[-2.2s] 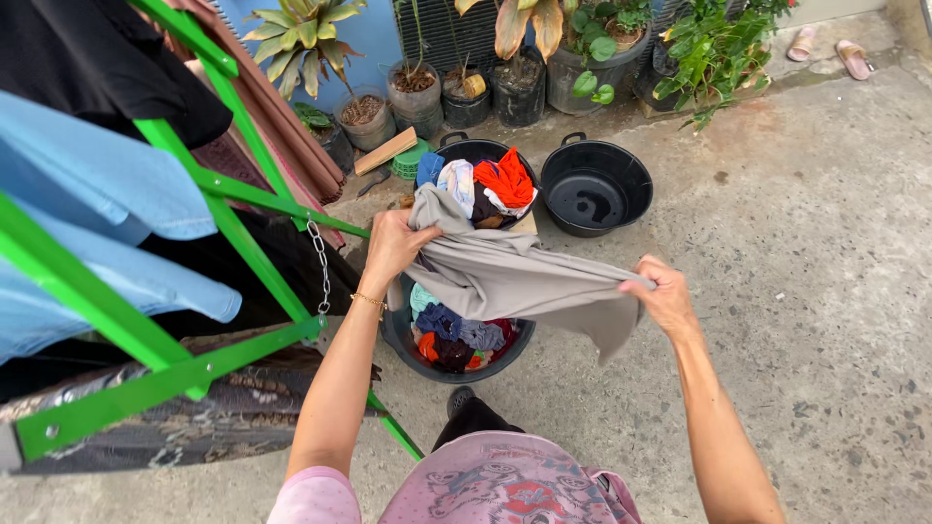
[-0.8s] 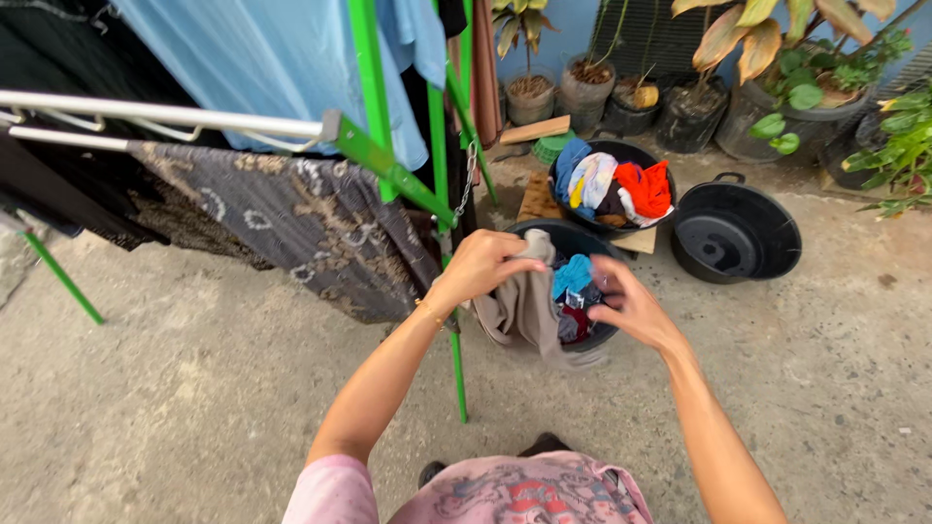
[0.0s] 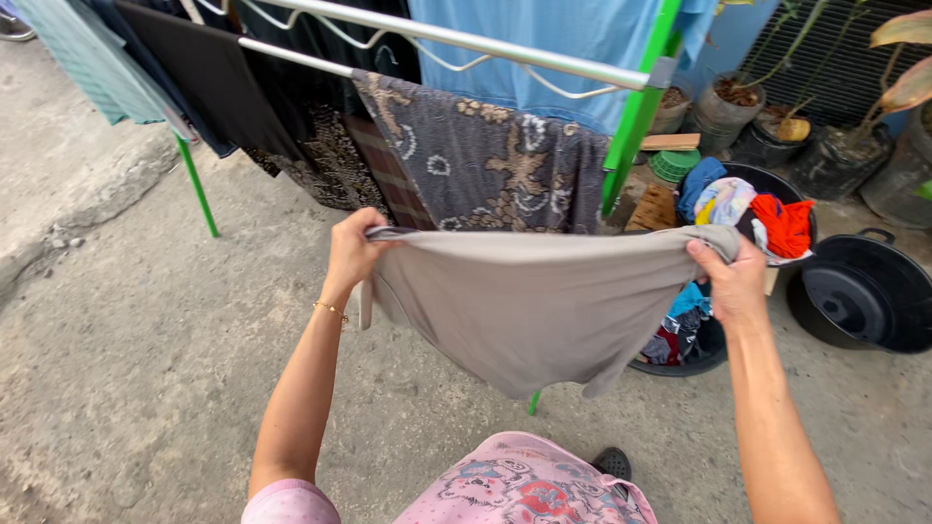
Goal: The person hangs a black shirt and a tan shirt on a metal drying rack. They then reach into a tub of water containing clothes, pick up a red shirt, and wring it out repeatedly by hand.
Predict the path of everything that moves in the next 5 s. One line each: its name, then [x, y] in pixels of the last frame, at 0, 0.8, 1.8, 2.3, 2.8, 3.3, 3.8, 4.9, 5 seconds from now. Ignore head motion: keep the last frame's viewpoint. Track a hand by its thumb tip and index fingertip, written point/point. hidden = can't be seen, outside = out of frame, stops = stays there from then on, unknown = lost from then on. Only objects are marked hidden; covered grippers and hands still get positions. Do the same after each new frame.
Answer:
tan shirt: [536, 298] [429, 304] [304, 237] [258, 203] [222, 157] [252, 132] [310, 106] [255, 124] [258, 122]
left hand: [400, 239]/[382, 232] [218, 320]/[222, 308] [104, 255]/[121, 259] [49, 217]/[56, 223] [28, 145]/[31, 154] [96, 92]/[89, 74] [199, 59]/[169, 22] [160, 37]/[143, 33] [156, 47]/[142, 37]
right hand: [688, 244]/[692, 236] [532, 187]/[527, 180] [394, 147]/[389, 146] [347, 108]/[348, 111] [337, 96]/[339, 95] [387, 92]/[389, 87] [461, 78]/[455, 75] [391, 172]/[396, 177] [393, 171]/[400, 172]

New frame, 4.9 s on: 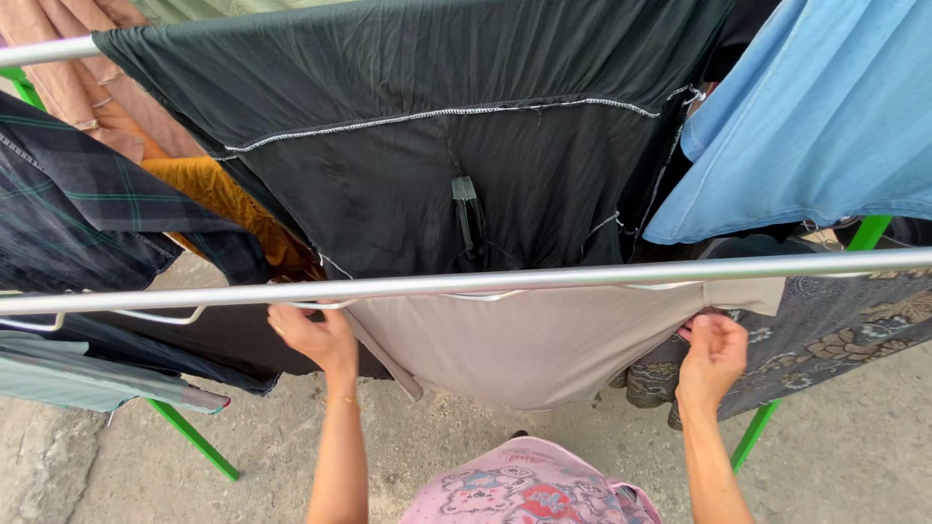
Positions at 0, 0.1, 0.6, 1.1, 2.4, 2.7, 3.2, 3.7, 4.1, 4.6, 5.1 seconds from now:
tan shirt: [517, 338] [518, 333] [529, 303] [511, 322] [527, 312] [518, 318] [538, 316] [501, 298] [517, 285] [537, 320] [558, 331]
left hand: [324, 287]/[303, 293] [346, 305]/[319, 303] [302, 265]/[314, 281] [305, 256]/[311, 282] [396, 345]/[397, 361] [444, 362]/[430, 351] [540, 359]/[548, 371] [548, 341]/[537, 364] [561, 321]/[554, 352] [447, 342]/[417, 324] [332, 288]/[344, 285]
right hand: [704, 315]/[711, 317] [689, 309]/[695, 306] [723, 193]/[718, 201] [710, 233]/[726, 224] [648, 358]/[647, 366] [601, 378]/[609, 365] [527, 402]/[532, 389] [512, 401]/[519, 397] [549, 389]/[561, 380] [666, 316]/[670, 302] [782, 256]/[779, 254]

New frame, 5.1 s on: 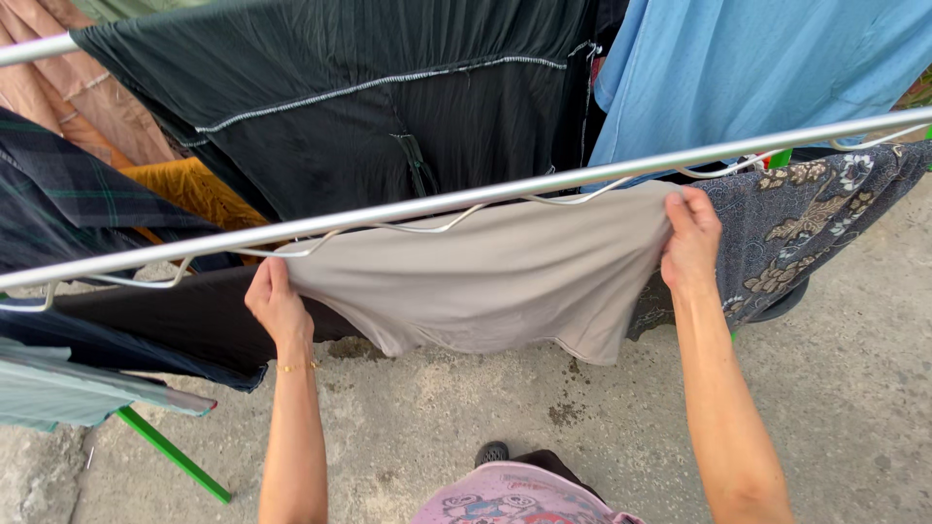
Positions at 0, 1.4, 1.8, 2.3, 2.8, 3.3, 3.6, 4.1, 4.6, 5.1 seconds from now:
tan shirt: [488, 279] [495, 283] [479, 281] [491, 286] [494, 308] [501, 298] [504, 292] [508, 296] [503, 288] [519, 308]
left hand: [275, 258]/[288, 256] [441, 351]/[442, 350] [456, 367]/[450, 355] [454, 382]/[438, 371] [361, 407]/[363, 396] [434, 397]/[446, 373] [443, 399]/[454, 383] [398, 383]/[405, 373] [429, 406]/[437, 388] [400, 417]/[410, 398]
right hand: [671, 196]/[668, 194] [595, 354]/[625, 349] [479, 377]/[481, 369] [494, 392]/[508, 361] [654, 323]/[662, 312] [598, 375]/[580, 354] [599, 361]/[599, 341] [642, 375]/[633, 354] [606, 398]/[595, 372] [658, 403]/[641, 369]

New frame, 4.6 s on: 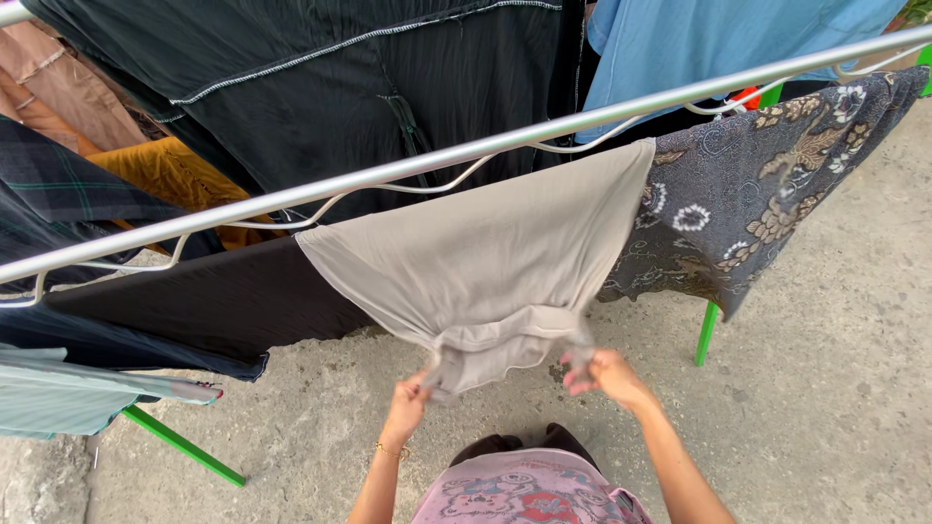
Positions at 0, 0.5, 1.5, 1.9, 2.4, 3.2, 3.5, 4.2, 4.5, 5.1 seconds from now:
tan shirt: [488, 262] [505, 280] [498, 237] [507, 273] [512, 254] [513, 268] [514, 263] [510, 283] [498, 252] [505, 268]
left hand: [423, 382]/[429, 364] [395, 395]/[403, 376] [323, 249]/[330, 255] [319, 260]/[324, 266] [409, 323]/[407, 328] [429, 332]/[421, 339] [418, 330]/[418, 339] [384, 324]/[380, 307] [333, 275]/[338, 269] [436, 342]/[422, 333]
right hand: [595, 361]/[582, 337] [644, 362]/[627, 330] [663, 191]/[670, 182] [713, 155]/[709, 159] [608, 289]/[611, 289] [606, 322]/[603, 324] [618, 320]/[615, 322] [631, 308]/[638, 294] [655, 215]/[655, 207] [583, 320]/[590, 325]

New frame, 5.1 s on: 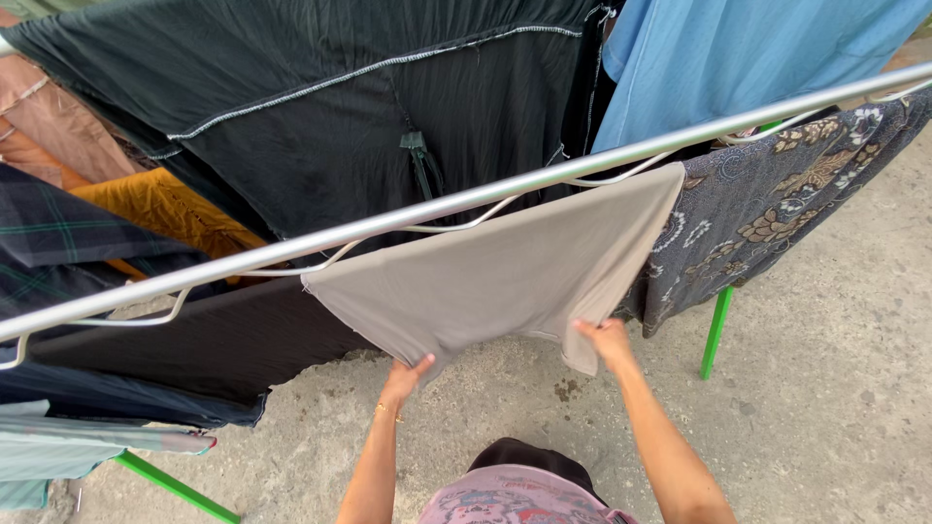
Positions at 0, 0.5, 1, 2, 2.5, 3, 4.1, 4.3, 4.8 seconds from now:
tan shirt: [498, 274] [507, 278] [503, 283] [478, 277] [361, 271] [361, 271] hidden hidden hidden
left hand: [433, 352]/[419, 344] [416, 345]/[408, 345] [420, 346]/[406, 340] [423, 360]/[413, 371] [557, 365]/[555, 367] [709, 347]/[706, 352] [783, 251]/[777, 258] [774, 244]/[768, 253] [737, 257]/[734, 265]
right hand: [580, 323]/[586, 327] [602, 327]/[605, 330] [597, 341]/[594, 339] [628, 347]/[634, 347] [739, 400]/[734, 400] [863, 423]/[846, 424] [886, 239]/[875, 246] [870, 216]/[862, 222] [811, 229]/[807, 232]

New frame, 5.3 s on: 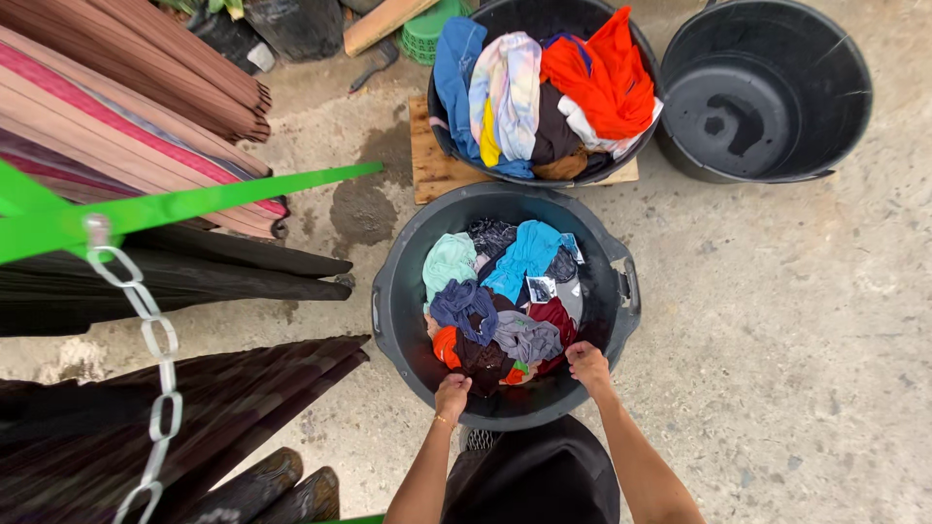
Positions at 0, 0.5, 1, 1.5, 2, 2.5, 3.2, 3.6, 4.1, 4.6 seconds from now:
dark red shirt with beige panel: [552, 322] [546, 325] [534, 330] [533, 344] [515, 330] [517, 329] [485, 389] [498, 357] [478, 322] [436, 316]
bunch of mixed wet clothes: [488, 333] [485, 342] [488, 346] [476, 339] [466, 279] [439, 276] [439, 276] hidden hidden hidden
left hand: [473, 371]/[464, 367] [478, 352]/[423, 347] [476, 345]/[456, 352] [461, 319]/[439, 335] [459, 294]/[452, 295] [451, 329]/[460, 335] [445, 314]/[464, 307] [453, 322]/[467, 314] [459, 324]/[455, 282] [352, 283]/[355, 231]
right hand: [565, 347]/[564, 347] [541, 340]/[569, 314] [528, 350]/[541, 333] [523, 342]/[534, 344] [537, 292]/[538, 297] [533, 305]/[558, 295] [512, 483]/[517, 402] [575, 456]/[577, 376] [566, 248]/[521, 261] [563, 290]/[562, 266]

